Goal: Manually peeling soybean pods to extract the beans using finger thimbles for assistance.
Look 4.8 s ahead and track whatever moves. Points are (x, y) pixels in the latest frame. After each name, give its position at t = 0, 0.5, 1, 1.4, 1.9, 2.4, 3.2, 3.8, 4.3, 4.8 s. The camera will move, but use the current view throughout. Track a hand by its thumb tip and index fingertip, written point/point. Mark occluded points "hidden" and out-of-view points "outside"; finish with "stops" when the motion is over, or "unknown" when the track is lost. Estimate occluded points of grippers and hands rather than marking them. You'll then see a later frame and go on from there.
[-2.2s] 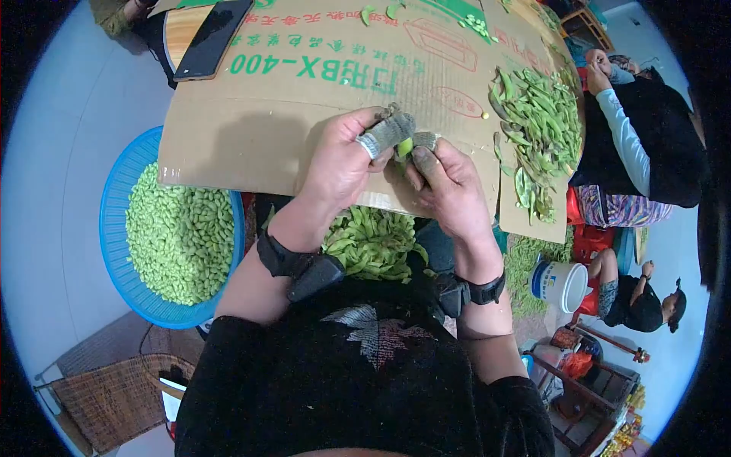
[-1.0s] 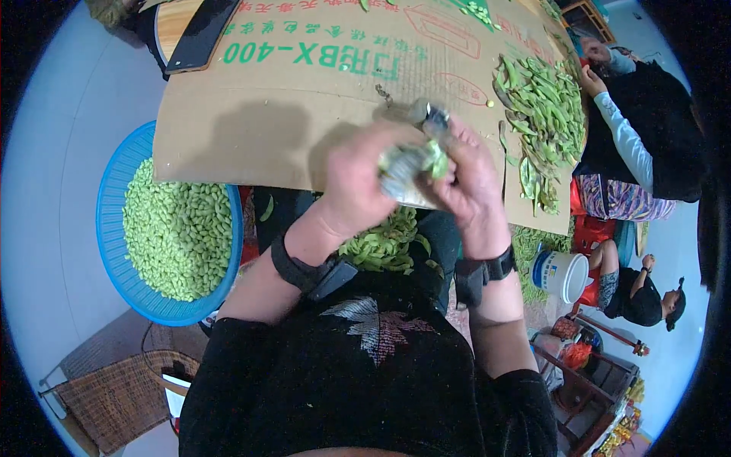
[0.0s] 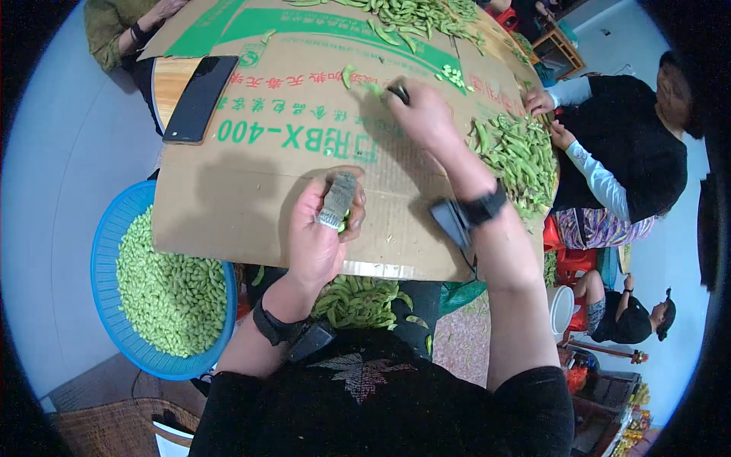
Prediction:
green soybean pod: (372, 87) (369, 208) (380, 214) (380, 231) (385, 226) (394, 213) (428, 248) hidden hidden hidden
green soybean pod: (347, 77) (347, 77) (347, 77) (347, 77) (347, 77) (347, 77) (347, 77) (343, 90) (385, 219) (387, 230)
handful of shelled beans: (343, 222) (336, 199) (343, 206) (344, 226) (349, 223) (349, 211) (324, 213) (337, 216) (341, 220) (344, 223)
left hand: (349, 193)/(355, 176) (368, 185)/(370, 183) (372, 196)/(371, 199) (354, 201)/(370, 195) (367, 194)/(373, 200) (383, 216)/(388, 194) (360, 205)/(356, 189) (331, 184)/(349, 176) (361, 207)/(368, 197) (367, 211)/(364, 209)
right hand: (387, 96)/(395, 98) (395, 207)/(384, 217) (394, 214)/(384, 222) (393, 222)/(381, 224) (387, 223)/(380, 235) (410, 211)/(404, 224) (415, 198)/(410, 196) (361, 98)/(363, 97) (388, 209)/(390, 227) (399, 226)/(390, 234)

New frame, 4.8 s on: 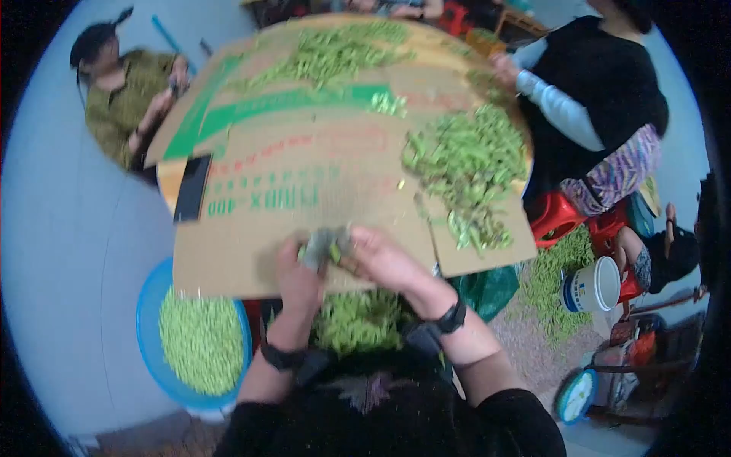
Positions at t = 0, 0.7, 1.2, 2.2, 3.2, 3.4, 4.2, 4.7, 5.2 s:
green soybean pod: (333, 250) (342, 241) (287, 296) hidden hidden hidden hidden hidden hidden
handful of shelled beans: (303, 254) (323, 242) hidden hidden hidden hidden hidden hidden hidden
bunch of green soybean pods: hidden hidden hidden hidden (336, 82) (335, 97) (327, 192) (322, 184) (322, 184)
left hand: (320, 240)/(316, 239) (342, 242)/(338, 232) (239, 268)/(246, 255) (175, 269)/(164, 244) (348, 80)/(339, 66) (346, 105)/(336, 87) (312, 198)/(310, 166) (343, 263)/(363, 229) (340, 253)/(343, 245)
right hand: (345, 245)/(339, 253) (362, 238)/(362, 237) (376, 232)/(374, 227) (391, 213)/(396, 212) (389, 253)/(390, 241) (386, 243)/(390, 236) (361, 227)/(368, 222) (371, 237)/(377, 235) (350, 262)/(342, 265)

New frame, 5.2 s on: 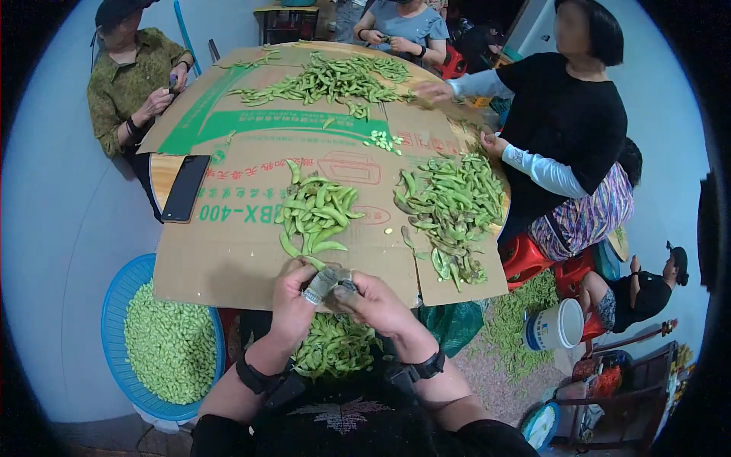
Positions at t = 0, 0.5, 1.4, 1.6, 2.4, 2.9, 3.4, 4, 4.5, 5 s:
green soybean pod: (331, 286) (330, 286) (339, 302) (342, 304) hidden hidden hidden hidden hidden hidden
green soybean pod: (312, 262) (312, 262) hidden hidden (320, 277) (318, 285) (323, 302) (318, 286) hidden hidden
green soybean pod: (329, 246) (329, 246) (329, 246) (329, 246) (329, 246) (329, 246) (329, 246) (329, 246) (314, 267) (311, 283)
left hand: (330, 277)/(333, 271) (324, 274)/(329, 276) (336, 303)/(329, 266) (332, 312)/(336, 285) (330, 292)/(331, 274) (320, 288)/(318, 279) (325, 307)/(326, 303) (308, 293)/(313, 278) (310, 314)/(317, 290) (315, 291)/(317, 279)
right hand: (339, 287)/(330, 289) (345, 290)/(337, 300) (348, 285)/(351, 282) (347, 283)/(340, 283) (340, 294)/(341, 289) (338, 297)/(329, 307) (339, 308)/(325, 306) (338, 278)/(338, 283) (335, 277)/(338, 268) (331, 286)/(331, 279)

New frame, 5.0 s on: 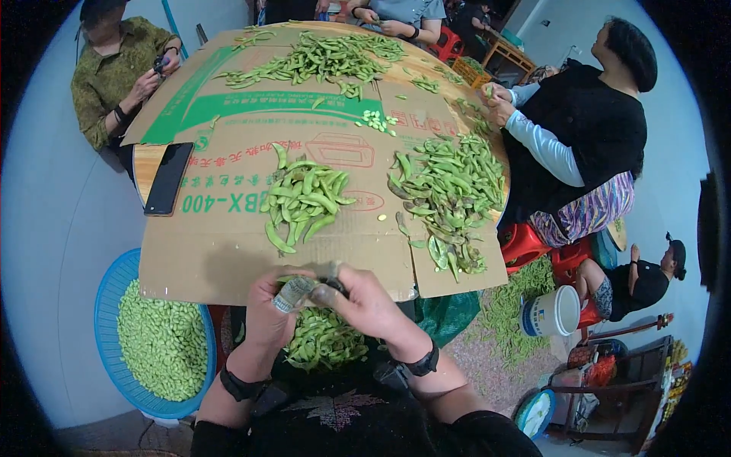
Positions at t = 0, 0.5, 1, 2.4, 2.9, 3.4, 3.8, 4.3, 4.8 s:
green soybean pod: (299, 280) (298, 289) (296, 270) (306, 295) hidden hidden hidden hidden hidden
curved green soybean pod: (275, 238) (275, 238) (275, 238) (275, 238) (277, 236) (273, 282) (291, 284) (306, 294) (320, 269)
handful of shelled beans: hidden hidden (293, 285) (286, 295) (275, 294) (263, 293) (273, 289) (285, 284) (298, 278)
left hand: (304, 286)/(306, 274) (290, 280)/(295, 277) (318, 280)/(314, 273) (298, 302)/(291, 286) (251, 280)/(250, 260) (282, 288)/(288, 265) (290, 283)/(293, 268) (300, 287)/(311, 282) (321, 277)/(320, 258)
right hand: (320, 282)/(321, 273) (320, 295)/(303, 295) (330, 288)/(325, 289) (323, 268)/(321, 259) (291, 251)/(302, 243) (309, 272)/(307, 274) (320, 291)/(305, 297) (328, 298)/(310, 290) (343, 266)/(334, 272)

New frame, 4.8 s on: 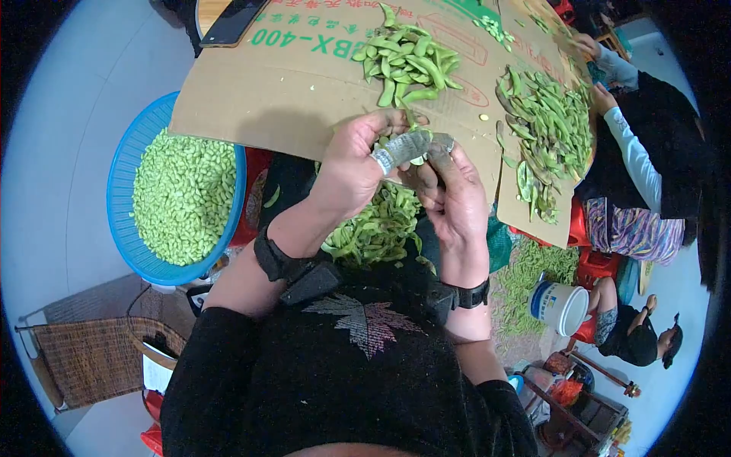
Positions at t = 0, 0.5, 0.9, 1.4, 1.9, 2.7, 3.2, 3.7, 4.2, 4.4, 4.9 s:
curved green soybean pod: (413, 139) (422, 153) (419, 154) (415, 155) (424, 183) hidden hidden hidden hidden hidden hidden
green soybean pod: hidden hidden hidden hidden hidden (419, 114) (405, 150) (391, 150) (389, 154) (396, 161) (399, 141)
handful of shelled beans: (382, 142) hidden hidden hidden hidden hidden hidden (352, 151) (352, 153) (360, 150) (378, 140)
left hand: (411, 150)/(416, 128) (408, 171)/(418, 117) (386, 170)/(430, 120) (392, 175)/(409, 149) (403, 182)/(413, 171) (351, 135)/(362, 116) (388, 141)/(402, 129) (390, 148)/(396, 140) (384, 148)/(388, 141) (383, 151)/(392, 134) (405, 150)/(410, 135)
right hand: (435, 148)/(423, 150) (431, 146)/(422, 143) (419, 144)/(415, 141) (431, 140)/(430, 150) (442, 157)/(435, 156) (435, 124)/(438, 119) (418, 146)/(397, 144) (413, 163)/(394, 168) (405, 170)/(388, 175) (408, 172)/(392, 176) (417, 155)/(411, 159)

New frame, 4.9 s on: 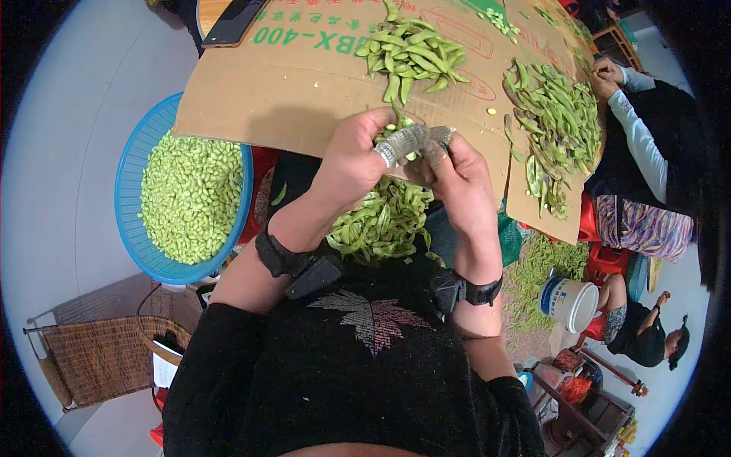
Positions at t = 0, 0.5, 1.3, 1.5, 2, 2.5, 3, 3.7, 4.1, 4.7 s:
green soybean pod: hidden hidden hidden hidden (440, 167) (435, 163) (395, 192) hidden hidden hidden
green soybean pod: (407, 133) (409, 143) (433, 131) (442, 120) hidden hidden hidden hidden hidden hidden
handful of shelled beans: (386, 133) (391, 139) (400, 149) (401, 147) (413, 171) (398, 153) hidden hidden hidden hidden
green soybean pod: hidden hidden hidden hidden hidden hidden hidden (414, 87) (413, 105) (409, 140)
left hand: (413, 142)/(418, 126) (408, 136)/(413, 123) (413, 131)/(423, 109) (411, 127)/(423, 107) (429, 153)/(444, 140) (425, 172)/(423, 148) (385, 194)/(390, 177) (162, 165)/(155, 147) (386, 160)/(404, 144) (406, 149)/(411, 140)
right hand: (425, 147)/(419, 151) (422, 147)/(426, 150) (438, 132)/(435, 126) (461, 137)/(456, 133) (460, 137)/(453, 139) (457, 137)/(452, 139) (418, 167)/(417, 161) (421, 106)/(438, 106) (426, 165)/(430, 165) (427, 166)/(407, 161)

